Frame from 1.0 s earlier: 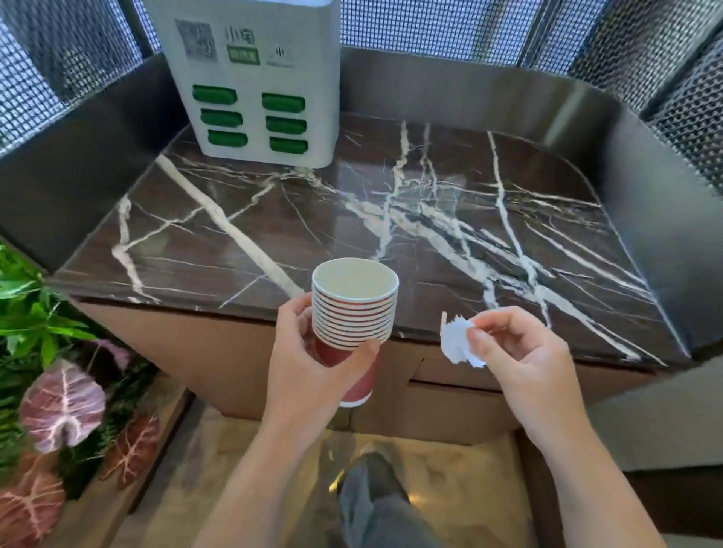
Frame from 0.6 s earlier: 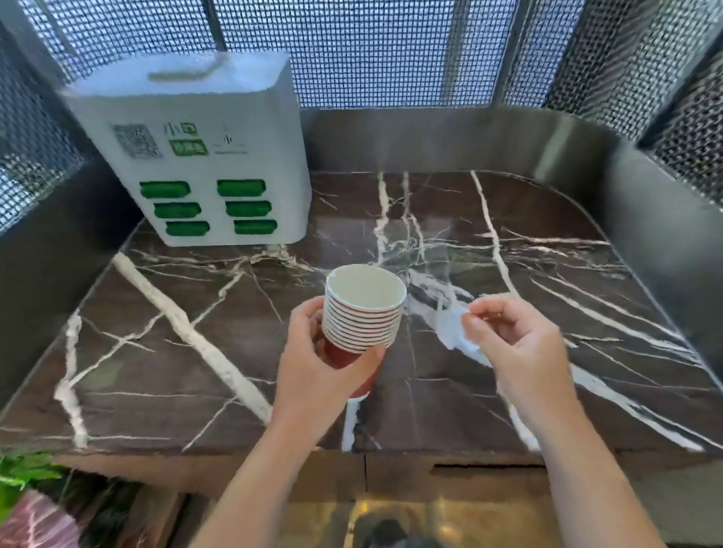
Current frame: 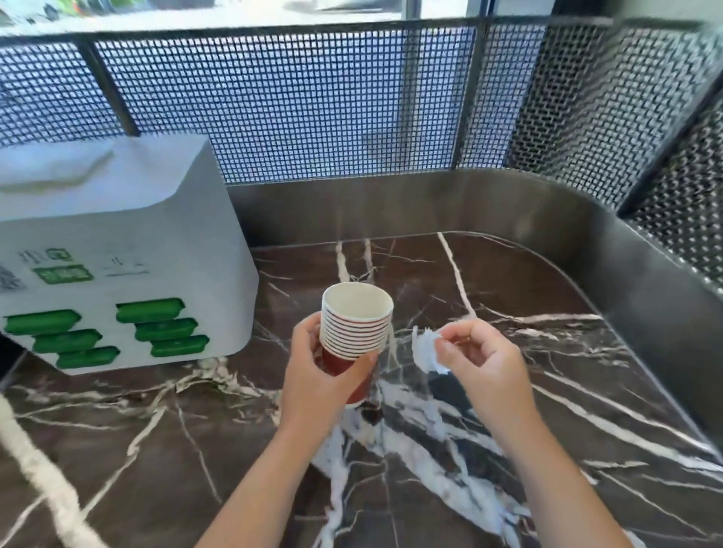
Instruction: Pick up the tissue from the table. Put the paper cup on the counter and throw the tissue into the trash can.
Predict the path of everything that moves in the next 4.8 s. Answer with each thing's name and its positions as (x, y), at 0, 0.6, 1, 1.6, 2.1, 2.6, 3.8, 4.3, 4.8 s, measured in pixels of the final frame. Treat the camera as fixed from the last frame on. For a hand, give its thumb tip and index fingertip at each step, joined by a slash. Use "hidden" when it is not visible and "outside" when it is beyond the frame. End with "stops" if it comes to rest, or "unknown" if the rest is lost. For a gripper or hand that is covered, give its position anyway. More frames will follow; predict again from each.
stack of red paper cups: (355, 337) (347, 271) (340, 244) (339, 224) stops
crumpled white tissue: (427, 350) (399, 271) (397, 257) (405, 259) (410, 262) (415, 273) (438, 425) outside outside
left hand: (376, 357)/(333, 312) (366, 277)/(327, 251) (360, 249)/(322, 230) (360, 226)/(322, 215) (360, 223)/(323, 212) (359, 230)/(312, 220) (363, 438)/(350, 403) outside/(357, 529) outside
right hand: (432, 340)/(436, 342) (406, 265)/(404, 262) (404, 252)/(401, 250) (411, 254)/(410, 252) (417, 258)/(415, 255) (422, 268)/(420, 265) (444, 413)/(443, 419) outside outside

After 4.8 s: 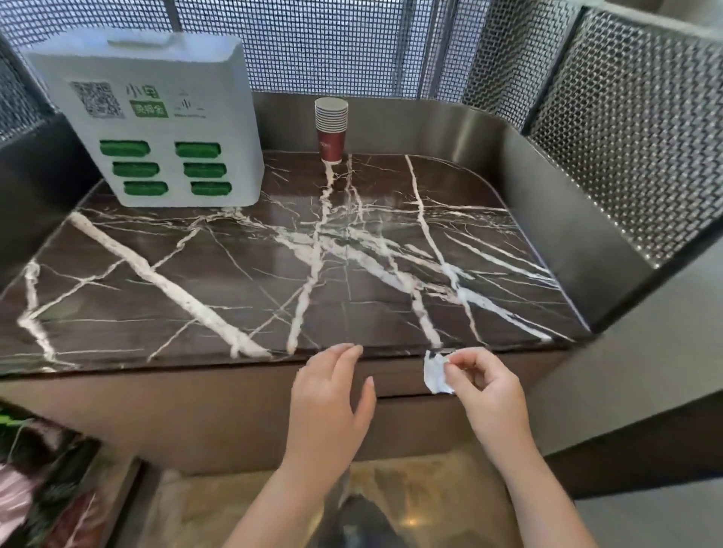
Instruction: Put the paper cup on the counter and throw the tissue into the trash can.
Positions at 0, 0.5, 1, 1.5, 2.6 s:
crumpled white tissue: (436, 373) (492, 411) (472, 430) (450, 416) (449, 398)
brown trash bin flap: (409, 383) (409, 383) (409, 383) (417, 373) (415, 364)
left hand: (364, 387)/(358, 354) (414, 436)/(408, 405) (433, 460)/(424, 429) (419, 436)/(413, 407) (411, 416)/(406, 389)
right hand: (443, 367)/(443, 369) (499, 403)/(500, 407) (477, 425)/(477, 423) (455, 412)/(456, 412) (442, 394)/(440, 389)

